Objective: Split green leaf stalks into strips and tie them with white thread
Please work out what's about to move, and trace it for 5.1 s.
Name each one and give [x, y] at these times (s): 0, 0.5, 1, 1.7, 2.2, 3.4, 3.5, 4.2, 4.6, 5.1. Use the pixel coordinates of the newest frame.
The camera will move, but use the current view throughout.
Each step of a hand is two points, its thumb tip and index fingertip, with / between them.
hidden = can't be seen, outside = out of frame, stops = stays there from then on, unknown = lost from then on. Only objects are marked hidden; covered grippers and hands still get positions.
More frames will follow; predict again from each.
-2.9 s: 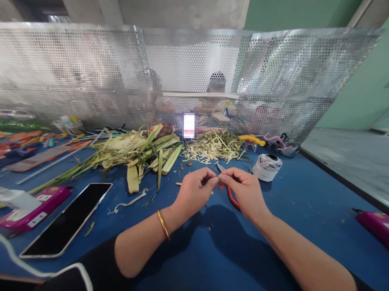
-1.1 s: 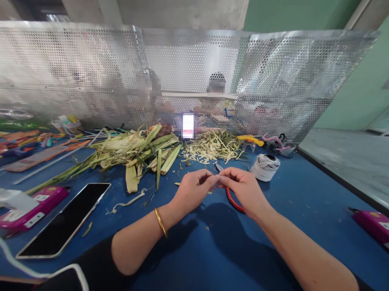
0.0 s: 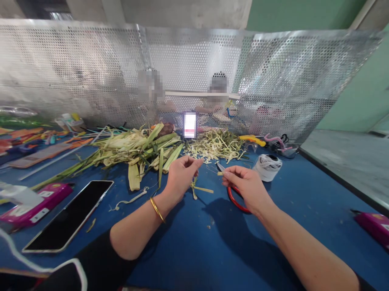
short folded green leaf strip: [220, 174] [231, 163] [220, 180] [215, 176] [215, 176] [211, 173] [212, 174] [211, 170] [212, 169] [217, 187]
length of white thread: hidden hidden hidden hidden [238, 172] [214, 194] [214, 196] [232, 238] [230, 229] [226, 238]
left hand: [203, 160]/[199, 170] [199, 161]/[199, 162] [223, 181]/[215, 190] [215, 176]/[213, 185] [217, 176]/[213, 186] [215, 172]/[211, 183] [217, 173]/[212, 184] [212, 171]/[212, 181] [213, 171]/[213, 180] [219, 186]/[213, 196]
right hand: [221, 172]/[223, 176] [232, 163]/[234, 167] [216, 179]/[217, 183] [253, 168]/[247, 170] [240, 168]/[240, 171] [217, 191]/[216, 197] [217, 195]/[215, 201] [248, 208]/[246, 220] [236, 165]/[236, 168] [229, 190]/[223, 192]

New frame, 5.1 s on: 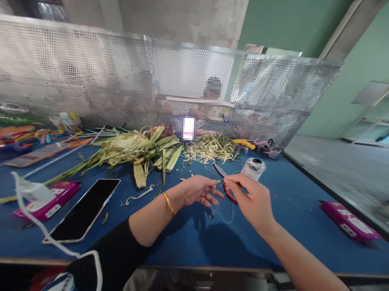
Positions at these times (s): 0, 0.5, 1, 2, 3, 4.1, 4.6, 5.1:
short folded green leaf strip: [218, 182] [227, 194] [210, 170] [203, 168] [204, 169] [210, 176] [211, 176] [216, 179]
scissors with red and yellow handles: [227, 183] [227, 183] [227, 183] [278, 242] [236, 225] [260, 203] [253, 177] [245, 192]
length of white thread: [226, 220] [234, 208] [194, 219] [191, 217] stops
left hand: [219, 181]/[214, 189] [226, 195]/[223, 201] [209, 171]/[206, 177] [205, 168]/[201, 174] [204, 169]/[201, 176] [210, 176]/[206, 184] [211, 176]/[207, 185] [217, 179]/[212, 188]
right hand: [229, 182]/[224, 185] [215, 242]/[206, 235] [232, 207]/[228, 197] [276, 264]/[253, 230] [230, 223]/[217, 216] [255, 204]/[253, 197] [246, 177]/[246, 180] [243, 190]/[247, 190]

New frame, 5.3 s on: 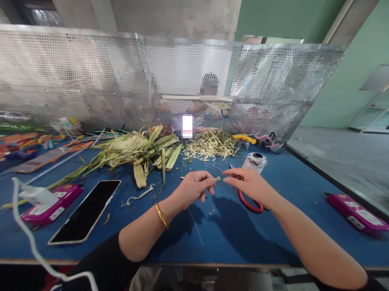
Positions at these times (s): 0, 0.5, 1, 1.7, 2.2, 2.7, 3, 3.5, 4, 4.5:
cross-shaped knotted leaf strip: [197, 188] [197, 188] [197, 188] [202, 185] [206, 176] [206, 173] [205, 174] [210, 175] stops
left hand: [217, 179]/[214, 187] [212, 180]/[212, 187] [210, 172]/[213, 177] [201, 181]/[200, 181] [205, 173]/[206, 175] [208, 172]/[209, 170] [208, 173]/[210, 172] [211, 172]/[215, 176] [211, 172]/[216, 173] [216, 174]/[218, 175]
right hand: [226, 179]/[224, 177] [211, 180]/[212, 182] [219, 173]/[221, 176] [219, 173]/[220, 176] [215, 178]/[216, 181] [215, 178]/[215, 181] [216, 176]/[216, 179] [215, 174]/[215, 177] [215, 175]/[216, 177] [215, 176]/[217, 179]

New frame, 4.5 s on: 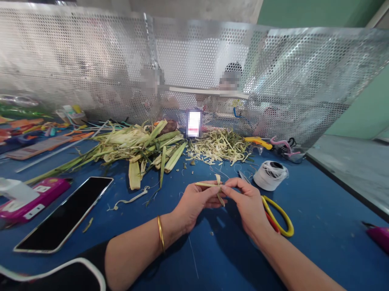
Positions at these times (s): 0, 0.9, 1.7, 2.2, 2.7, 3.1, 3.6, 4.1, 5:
cross-shaped knotted leaf strip: [218, 187] [216, 191] [219, 190] [218, 197] [218, 198] [218, 196] stops
length of white thread: [191, 245] [189, 241] [191, 243] [191, 244] [190, 240] [189, 236] stops
left hand: [223, 186]/[226, 186] [222, 194]/[227, 197] [225, 190]/[225, 191] [224, 192]/[218, 189] [225, 195]/[218, 189] [228, 195]/[222, 193] [221, 189]/[218, 192] [224, 193]/[221, 194] [225, 195]/[222, 195]
right hand: [222, 187]/[225, 191] [224, 189]/[222, 195] [225, 185]/[228, 178] [225, 189]/[225, 182] [223, 188]/[225, 186] [225, 188]/[230, 188] [224, 189]/[216, 186] [225, 190]/[225, 199] [226, 190]/[224, 198]

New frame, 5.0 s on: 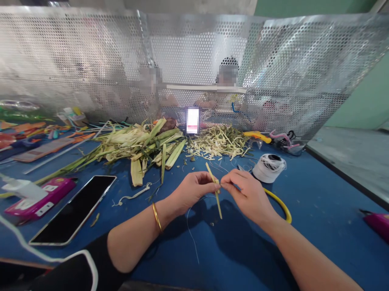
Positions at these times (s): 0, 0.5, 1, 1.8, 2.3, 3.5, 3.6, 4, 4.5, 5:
short folded green leaf strip: [218, 184] [219, 185] [219, 181] [210, 171] [218, 182] [219, 179] [216, 176] [219, 190] [223, 177] [220, 175]
cross-shaped knotted leaf strip: [215, 188] [215, 187] [210, 185] [204, 179] [210, 189] [211, 183] [208, 180] [214, 193] [216, 187] [212, 183]
length of white thread: [188, 225] [189, 225] [189, 225] [211, 205] [227, 194] [224, 168] [224, 168] hidden hidden hidden
left hand: [223, 187]/[220, 187] [220, 189]/[219, 190] [216, 182]/[214, 186] [208, 174]/[210, 175] [216, 183]/[214, 187] [218, 178]/[217, 181] [213, 176]/[212, 180] [218, 194]/[217, 198] [224, 183]/[220, 183] [218, 180]/[217, 180]
right hand: [224, 183]/[222, 190] [220, 185]/[225, 193] [223, 177]/[224, 185] [220, 179]/[221, 185] [223, 179]/[222, 179] [214, 183]/[218, 192] [213, 184]/[217, 194] [220, 184]/[217, 191] [219, 181]/[220, 183] [218, 185]/[216, 192]

